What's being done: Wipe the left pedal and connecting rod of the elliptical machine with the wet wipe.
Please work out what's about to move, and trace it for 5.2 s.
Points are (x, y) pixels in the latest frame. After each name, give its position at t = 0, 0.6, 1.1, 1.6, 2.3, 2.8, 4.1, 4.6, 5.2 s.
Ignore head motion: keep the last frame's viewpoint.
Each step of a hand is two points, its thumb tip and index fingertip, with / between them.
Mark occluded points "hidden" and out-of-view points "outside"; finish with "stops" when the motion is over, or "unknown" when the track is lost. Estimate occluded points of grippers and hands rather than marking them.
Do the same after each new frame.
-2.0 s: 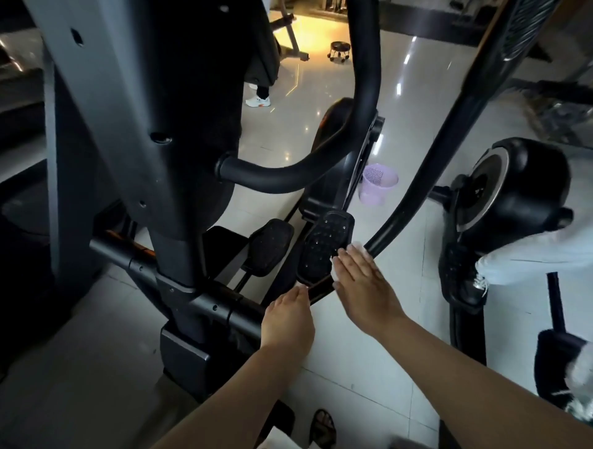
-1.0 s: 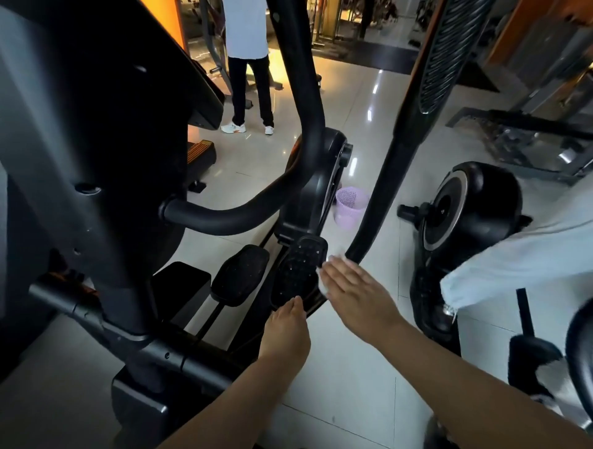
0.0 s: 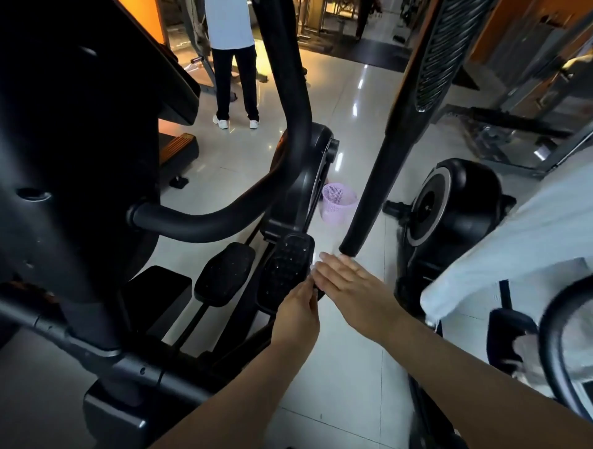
white wet wipe: (322, 264) (363, 210) (376, 150) (367, 173) (356, 235) (299, 278) (263, 317) (244, 330) (263, 317)
left hand: (313, 288)/(313, 271) (323, 273)/(324, 271) (342, 241)/(343, 226) (353, 226)/(362, 209) (323, 277)/(323, 257) (288, 310)/(301, 310) (234, 365)/(233, 338) (207, 375)/(213, 355) (231, 361)/(230, 348)
right hand: (340, 284)/(321, 261) (366, 244)/(340, 213) (387, 200)/(359, 158) (382, 213)/(355, 174) (349, 263)/(331, 230) (314, 308)/(296, 289) (278, 341)/(261, 316) (251, 365)/(227, 336) (275, 351)/(258, 321)

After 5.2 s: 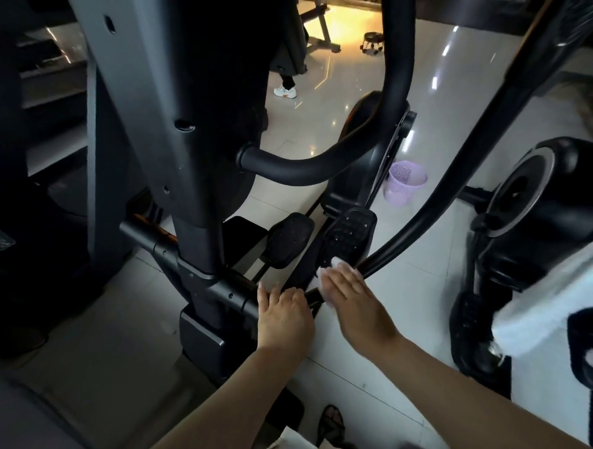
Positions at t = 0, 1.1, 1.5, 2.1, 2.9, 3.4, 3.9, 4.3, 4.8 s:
white wet wipe: (332, 270) (416, 217) (452, 158) (470, 105) (455, 127) (473, 128) (491, 149) (497, 144) (514, 122)
left hand: (302, 302)/(300, 293) (370, 261)/(368, 246) (408, 221)/(412, 214) (454, 159)/(465, 176) (448, 168)/(471, 156) (459, 159)/(491, 142) (475, 137)/(483, 98) (489, 121)/(493, 84) (494, 108)/(497, 68)
right hand: (342, 302)/(327, 274) (436, 240)/(408, 210) (471, 202)/(435, 167) (526, 153)/(482, 104) (496, 177)/(458, 137) (501, 195)/(495, 126) (449, 180)/(457, 152) (464, 171)/(461, 150) (488, 149)/(496, 112)

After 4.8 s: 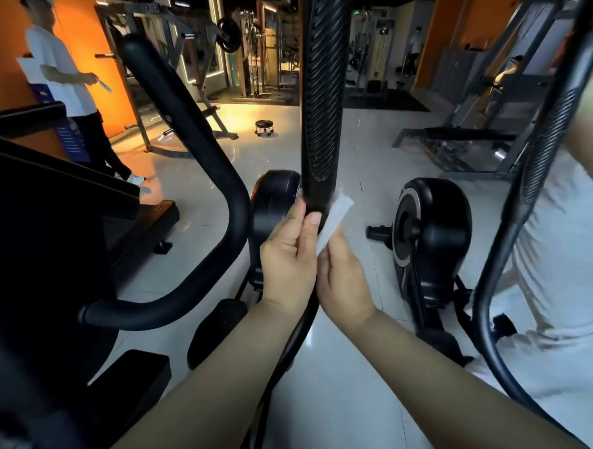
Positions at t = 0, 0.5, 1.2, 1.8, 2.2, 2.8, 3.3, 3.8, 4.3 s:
white wet wipe: (333, 219) (332, 227) (336, 213) (329, 251) (328, 263) (327, 267) (321, 296) (330, 235) (330, 221)
left hand: (310, 216)/(300, 188) (310, 224)/(299, 195) (313, 223)/(309, 193) (311, 232)/(305, 203) (309, 243)/(304, 216) (309, 268)/(311, 242) (308, 281)/(307, 254) (308, 238)/(306, 211) (308, 220)/(306, 194)
right hand: (322, 244)/(319, 212) (308, 248)/(312, 218) (315, 229)/(317, 195) (317, 270)/(313, 240) (319, 269)/(305, 245) (316, 269)/(299, 256) (307, 294)/(298, 276) (307, 251)/(307, 227) (326, 234)/(318, 207)

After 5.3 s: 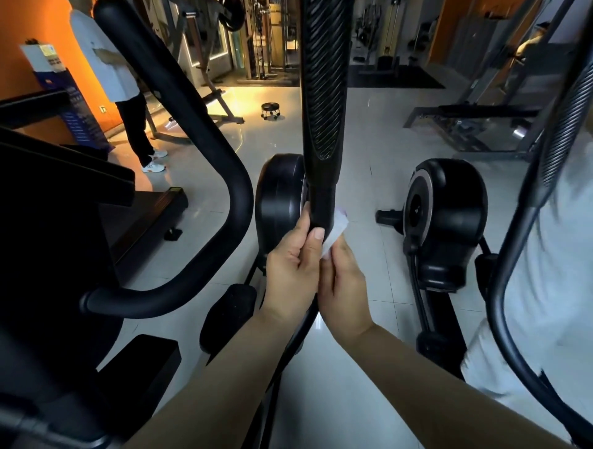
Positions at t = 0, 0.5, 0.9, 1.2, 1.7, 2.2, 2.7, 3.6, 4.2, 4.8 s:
white wet wipe: (335, 232) (325, 281) (322, 300) (326, 290) (319, 309) (307, 332) (291, 355) (277, 359) (219, 401) (240, 397)
left hand: (313, 233)/(311, 203) (316, 248)/(317, 215) (316, 264)/(316, 233) (314, 274)/(312, 246) (307, 293)/(307, 265) (293, 321)/(299, 295) (275, 357)/(284, 326) (225, 400)/(236, 376) (179, 422)/(195, 390) (236, 407)/(220, 373)
right hand: (323, 248)/(320, 215) (329, 267)/(312, 253) (323, 296)/(316, 288) (313, 290)/(299, 288) (308, 307)/(289, 311) (306, 327)/(281, 342) (288, 356)/(278, 359) (278, 379)/(283, 336) (226, 423)/(209, 411) (255, 426)/(223, 388)

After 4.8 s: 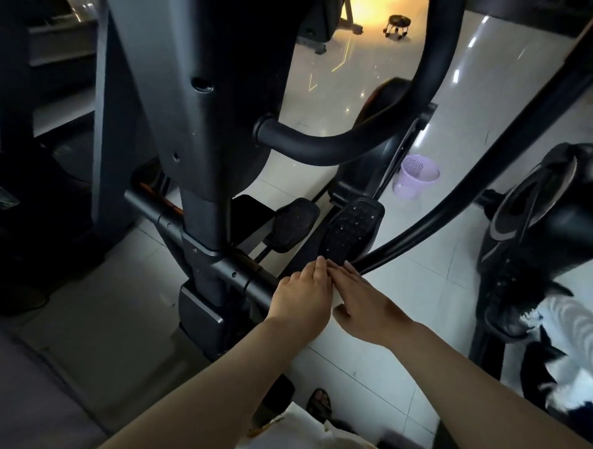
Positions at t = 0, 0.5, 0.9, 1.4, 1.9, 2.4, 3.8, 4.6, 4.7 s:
white wet wipe: (326, 276) (341, 280) (367, 263) (396, 254) (438, 225) (465, 205) (525, 151) (554, 122) (547, 133)
left hand: (326, 280)/(318, 249) (332, 281)/(333, 267) (359, 262)/(361, 259) (386, 251)/(387, 245) (434, 216)/(438, 214) (468, 187)/(465, 173) (511, 126)/(518, 106) (535, 93)/(562, 67) (524, 111)/(552, 105)
right hand: (335, 301)/(318, 262) (362, 269)/(357, 259) (424, 246)/(418, 223) (452, 231)/(437, 207) (477, 199)/(463, 163) (492, 173)/(482, 132) (583, 109)/(581, 29) outside outside

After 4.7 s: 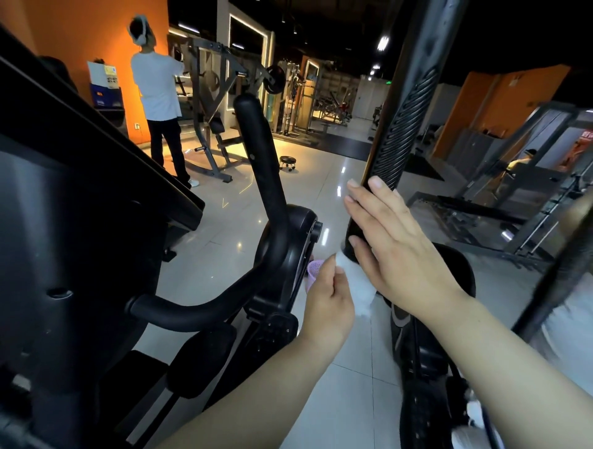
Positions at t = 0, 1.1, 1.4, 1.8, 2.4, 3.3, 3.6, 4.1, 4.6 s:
white wet wipe: (356, 282) (362, 205) (364, 201) (368, 172) (389, 103) (416, 34) (424, 31) outside outside
left hand: (339, 269)/(353, 263) (350, 195)/(356, 178) (353, 187)/(364, 175) (365, 166)/(381, 159) (382, 91)/(404, 113) (408, 15)/(430, 4) (415, 30)/(418, 3) outside outside
right hand: (357, 234)/(351, 195) (385, 182)/(402, 134) (393, 160)/(421, 106) (398, 138)/(442, 81) (424, 102)/(460, 46) (467, 19)/outside outside outside outside

